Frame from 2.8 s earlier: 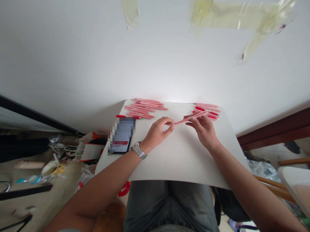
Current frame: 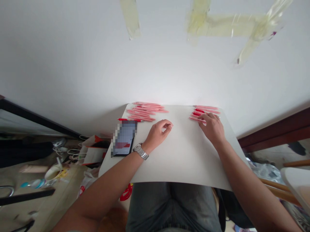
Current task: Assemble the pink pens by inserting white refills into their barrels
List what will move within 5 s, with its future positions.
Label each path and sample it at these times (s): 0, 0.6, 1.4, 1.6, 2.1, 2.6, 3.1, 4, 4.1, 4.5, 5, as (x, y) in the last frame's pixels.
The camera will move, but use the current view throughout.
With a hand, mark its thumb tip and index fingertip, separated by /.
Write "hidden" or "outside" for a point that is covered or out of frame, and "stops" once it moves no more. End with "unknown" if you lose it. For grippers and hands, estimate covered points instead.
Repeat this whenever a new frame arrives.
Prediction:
pink pen with white refill: (142, 119) (142, 119) hidden hidden hidden hidden (145, 116) (181, 120) (180, 120) (178, 123) (180, 126)
left hand: (172, 126)/(173, 128) (166, 127)/(167, 125) (148, 122)/(151, 122) (150, 121)/(150, 122) (152, 122)/(153, 123) (150, 122)/(152, 122) (151, 121)/(153, 123) (176, 111)/(173, 111) (175, 112)/(173, 112) (173, 116)/(175, 114) (173, 117)/(178, 120)
right hand: (201, 122)/(198, 119) (189, 125)/(188, 125) (188, 125)/(187, 125) (188, 125)/(187, 125) (188, 125)/(188, 126) (189, 124)/(188, 126) (188, 124)/(188, 126) (189, 125)/(183, 124) (187, 126)/(182, 126) (184, 126)/(180, 132) (183, 127)/(184, 137)

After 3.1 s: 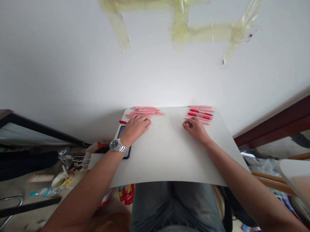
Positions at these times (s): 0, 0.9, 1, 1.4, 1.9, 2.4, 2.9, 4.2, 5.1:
pink pen with white refill: (140, 120) (171, 120) (171, 121) (170, 124) (172, 127) (173, 125) (173, 125) (174, 126) (174, 123)
left hand: (149, 124)/(150, 125) (168, 113)/(167, 112) (168, 114)/(167, 113) (167, 117)/(170, 115) (167, 118)/(172, 121) (166, 118)/(172, 119) (169, 119)/(174, 120) (174, 122)/(178, 128) (168, 119)/(171, 117)
right hand: (184, 124)/(184, 126) (182, 125)/(178, 124) (181, 126)/(177, 127) (179, 126)/(176, 132) (178, 127)/(180, 137) (177, 128)/(176, 133) (178, 127)/(175, 133) (178, 128)/(177, 136) (182, 123)/(178, 131)

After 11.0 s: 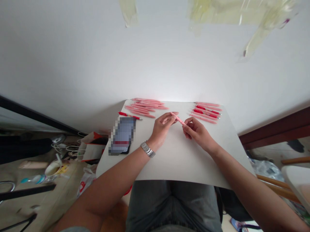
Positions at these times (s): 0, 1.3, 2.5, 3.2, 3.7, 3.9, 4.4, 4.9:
left hand: (176, 116)/(178, 117) (175, 116)/(177, 116) (172, 113)/(174, 117) (164, 110)/(167, 116) (167, 111)/(169, 118) (170, 112)/(171, 118) (176, 118)/(172, 119) (160, 116)/(159, 116)

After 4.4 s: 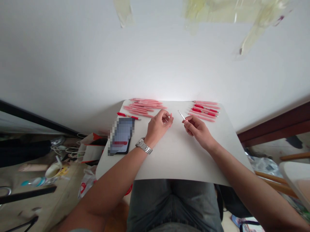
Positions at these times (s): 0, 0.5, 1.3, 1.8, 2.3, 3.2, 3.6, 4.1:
pink pen with white refill: (185, 120) (185, 120) (186, 119) (185, 120) (184, 121) (181, 124) stops
left hand: (174, 118)/(170, 118) (159, 116)/(158, 116) (159, 117)/(157, 118) (161, 115)/(158, 115) (167, 113)/(169, 111) (175, 117)/(174, 116) (178, 120)/(177, 121) (181, 123)/(180, 123)
right hand: (185, 121)/(185, 124) (185, 121)/(185, 124) (186, 120)/(185, 124) (185, 121)/(185, 124) (183, 122)/(183, 125) (181, 125)/(180, 128) (180, 128)/(178, 130) (183, 124)/(179, 129)

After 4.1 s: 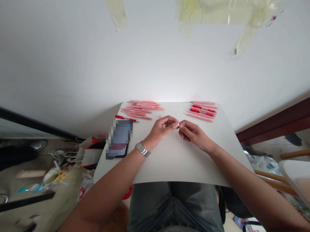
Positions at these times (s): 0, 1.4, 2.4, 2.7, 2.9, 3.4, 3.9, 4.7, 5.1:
left hand: (179, 125)/(178, 125) (175, 119)/(173, 119) (164, 122)/(166, 121) (164, 123)/(166, 123) (166, 124)/(167, 123) (165, 125)/(166, 123) (164, 124)/(167, 124) (163, 122)/(164, 122) (164, 122)/(164, 122)

